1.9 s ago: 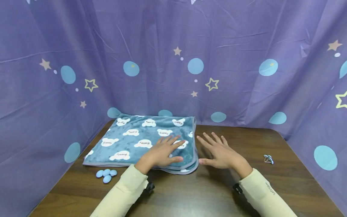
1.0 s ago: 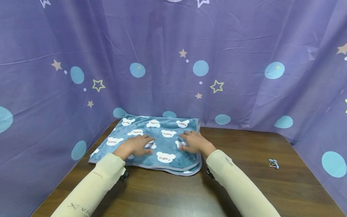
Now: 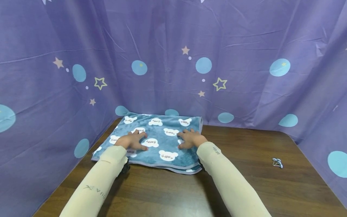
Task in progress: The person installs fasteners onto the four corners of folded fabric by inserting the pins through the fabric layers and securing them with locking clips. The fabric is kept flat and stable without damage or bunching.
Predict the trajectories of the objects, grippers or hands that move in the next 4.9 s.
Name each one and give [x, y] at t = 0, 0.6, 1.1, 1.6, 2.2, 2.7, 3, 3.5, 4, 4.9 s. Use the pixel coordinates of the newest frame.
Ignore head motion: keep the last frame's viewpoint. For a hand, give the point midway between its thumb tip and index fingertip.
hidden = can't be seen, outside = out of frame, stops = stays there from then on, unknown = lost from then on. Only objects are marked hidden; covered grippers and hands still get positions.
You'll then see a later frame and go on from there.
teal bear-print folded blanket: [153, 142] [157, 143] [165, 145] [176, 146] [189, 147] [199, 149] [203, 149] stops
left hand: [144, 144] [148, 145] [156, 146] [166, 147] [179, 148] [189, 148] [192, 148] [196, 150] [222, 163] [240, 176]
right hand: [173, 141] [177, 142] [186, 144] [197, 145] [210, 147] [219, 148] [224, 148] [227, 148] [246, 152] [276, 164]

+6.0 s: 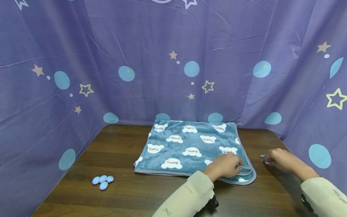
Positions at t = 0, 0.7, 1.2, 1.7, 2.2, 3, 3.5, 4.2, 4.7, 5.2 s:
small blue-headed pin: hidden [255, 158] [260, 153] [250, 148] [236, 143] [227, 140] [224, 139] hidden hidden hidden
left hand: [237, 168] [237, 167] [232, 157] [222, 146] [217, 142] [218, 140] [217, 140] [216, 139] [207, 136] [176, 145]
right hand: [264, 164] [259, 163] [256, 156] [245, 150] [232, 148] [224, 144] [221, 143] [218, 137] [215, 133] [216, 132]

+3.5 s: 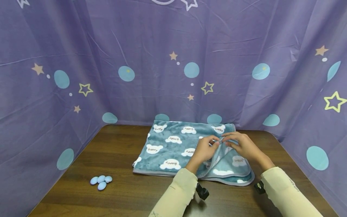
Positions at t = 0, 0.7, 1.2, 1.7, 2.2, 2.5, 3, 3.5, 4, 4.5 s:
light blue oval locking clip: [108, 179] [108, 179] [108, 179] [108, 179] [108, 179] [108, 179] [109, 178] [109, 176] [111, 172] [117, 159]
left hand: [216, 141] [215, 140] [206, 137] [175, 146] [138, 156] [126, 163] [116, 175] [113, 175] [110, 175] [116, 160]
right hand: [220, 144] [217, 138] [214, 134] stops

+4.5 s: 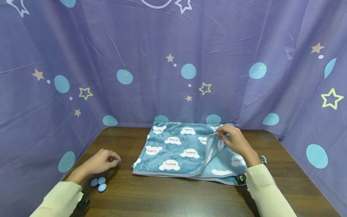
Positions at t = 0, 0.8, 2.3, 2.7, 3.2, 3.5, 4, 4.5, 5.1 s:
light blue oval locking clip: [116, 161] [158, 134] [207, 130] [208, 130] [210, 129] hidden hidden hidden hidden
small blue-headed pin: hidden hidden hidden hidden hidden hidden [216, 136] [206, 128] [182, 116]
left hand: [116, 161] [155, 136] [203, 127] [204, 128] [206, 130] [207, 130] [208, 138] [198, 131] [176, 122]
right hand: [213, 134] [212, 135] [206, 137] [206, 136] [209, 135] [211, 135] [213, 135] [223, 137] [249, 152]

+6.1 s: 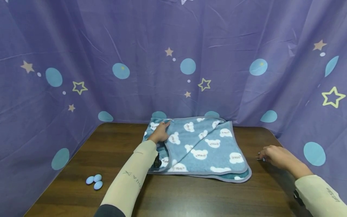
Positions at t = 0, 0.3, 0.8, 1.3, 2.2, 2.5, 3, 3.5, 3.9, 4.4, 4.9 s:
small blue-headed pin: hidden [259, 157] [259, 159] [253, 157] [243, 151] [238, 144] [229, 132] [222, 132] [223, 132] [221, 131] [217, 132]
left hand: [164, 128] [164, 128] [188, 135] [213, 159] [222, 165] [219, 153] [208, 137] [205, 131] [205, 130] [213, 138] [209, 142]
right hand: [259, 160] [259, 162] [255, 161] [248, 158] [239, 152] [235, 144] [225, 133] [218, 134] [219, 134] [217, 131] [212, 132]

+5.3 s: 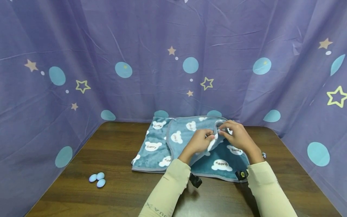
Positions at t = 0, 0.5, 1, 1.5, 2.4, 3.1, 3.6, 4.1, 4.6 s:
left hand: [208, 137] [212, 137] [211, 140] [214, 140] [165, 144] [119, 163] [100, 170] [98, 178] [102, 177]

